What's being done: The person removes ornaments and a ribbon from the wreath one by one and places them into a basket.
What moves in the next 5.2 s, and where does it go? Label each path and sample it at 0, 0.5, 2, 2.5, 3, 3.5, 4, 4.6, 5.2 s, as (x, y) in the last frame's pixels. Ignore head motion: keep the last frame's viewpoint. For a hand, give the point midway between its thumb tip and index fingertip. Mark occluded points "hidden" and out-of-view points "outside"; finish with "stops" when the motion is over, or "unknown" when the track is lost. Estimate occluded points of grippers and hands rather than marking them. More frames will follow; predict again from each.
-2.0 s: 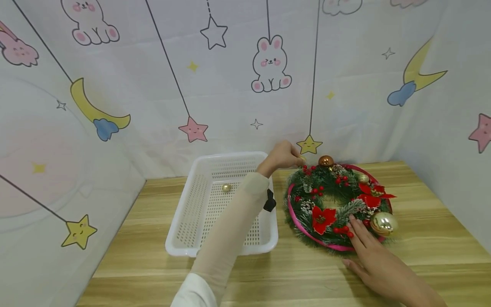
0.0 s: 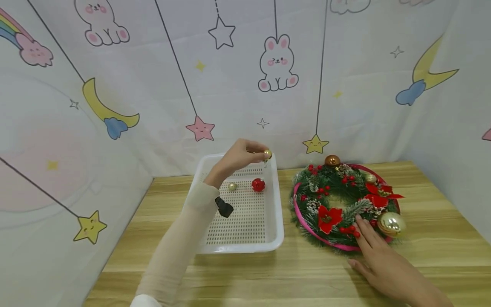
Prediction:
small shiny gold ball ornament: (268, 154) (253, 160) (236, 189) (231, 199) (228, 203) stops
left hand: (265, 154) (251, 161) (232, 189) (227, 198) (225, 197) (237, 184) (266, 166) (288, 149) (311, 149)

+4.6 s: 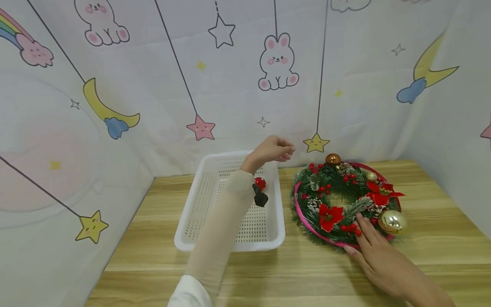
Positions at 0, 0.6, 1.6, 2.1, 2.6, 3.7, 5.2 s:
copper ball ornament: (333, 159) (333, 159) (334, 158) (336, 158) (339, 160) (343, 163) (295, 166)
left hand: (289, 148) (312, 148) (331, 155) (335, 154) (339, 160) (342, 160) (291, 163)

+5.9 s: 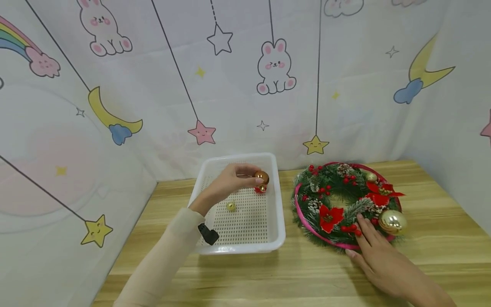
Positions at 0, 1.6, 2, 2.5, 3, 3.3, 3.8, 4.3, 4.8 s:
copper ball ornament: (261, 178) (247, 195) (247, 196) (246, 199) (241, 201) stops
left hand: (259, 178) (246, 194) (245, 194) (245, 193) (253, 180) (265, 173) (290, 165) (310, 163) (314, 165)

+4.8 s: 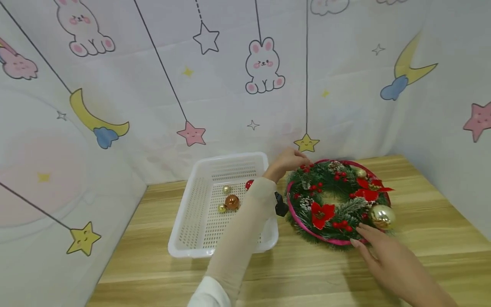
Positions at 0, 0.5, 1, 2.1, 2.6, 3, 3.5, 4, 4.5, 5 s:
small pale gold ball ornament: (361, 173) (361, 173) (352, 167) (328, 166) (329, 166) (319, 169) (310, 181) stops
green Christmas wreath: (338, 201) (337, 201) (338, 200) (342, 206) (343, 206) (344, 207) (344, 211) stops
left hand: (305, 163) (303, 171) (298, 175) (304, 183) (308, 181) (305, 188) (302, 202) (303, 192) (302, 182) (306, 177)
right hand: (345, 236) (353, 241) (367, 224) (390, 201) (376, 221) (379, 203) (377, 187) (372, 187) (348, 209) (334, 225)

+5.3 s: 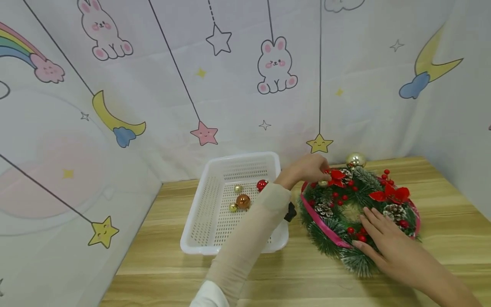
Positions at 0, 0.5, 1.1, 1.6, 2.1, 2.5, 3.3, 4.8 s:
small pale gold ball ornament: (323, 182) (324, 182) (325, 181) (321, 178) (316, 181) (315, 177) (297, 167) (261, 188)
left hand: (325, 175) (325, 181) (322, 182) (313, 181) (308, 183) (312, 179) (295, 166) (258, 187)

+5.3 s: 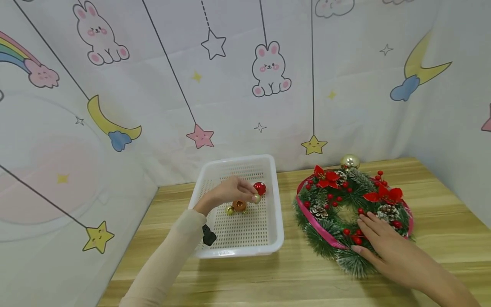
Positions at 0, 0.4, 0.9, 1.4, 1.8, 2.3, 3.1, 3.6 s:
small pale gold ball ornament: (255, 199) (255, 207) (257, 216) (259, 218) stops
left hand: (253, 198) (253, 207) (255, 215) (256, 215) (256, 208) (261, 193) (278, 169) (295, 157)

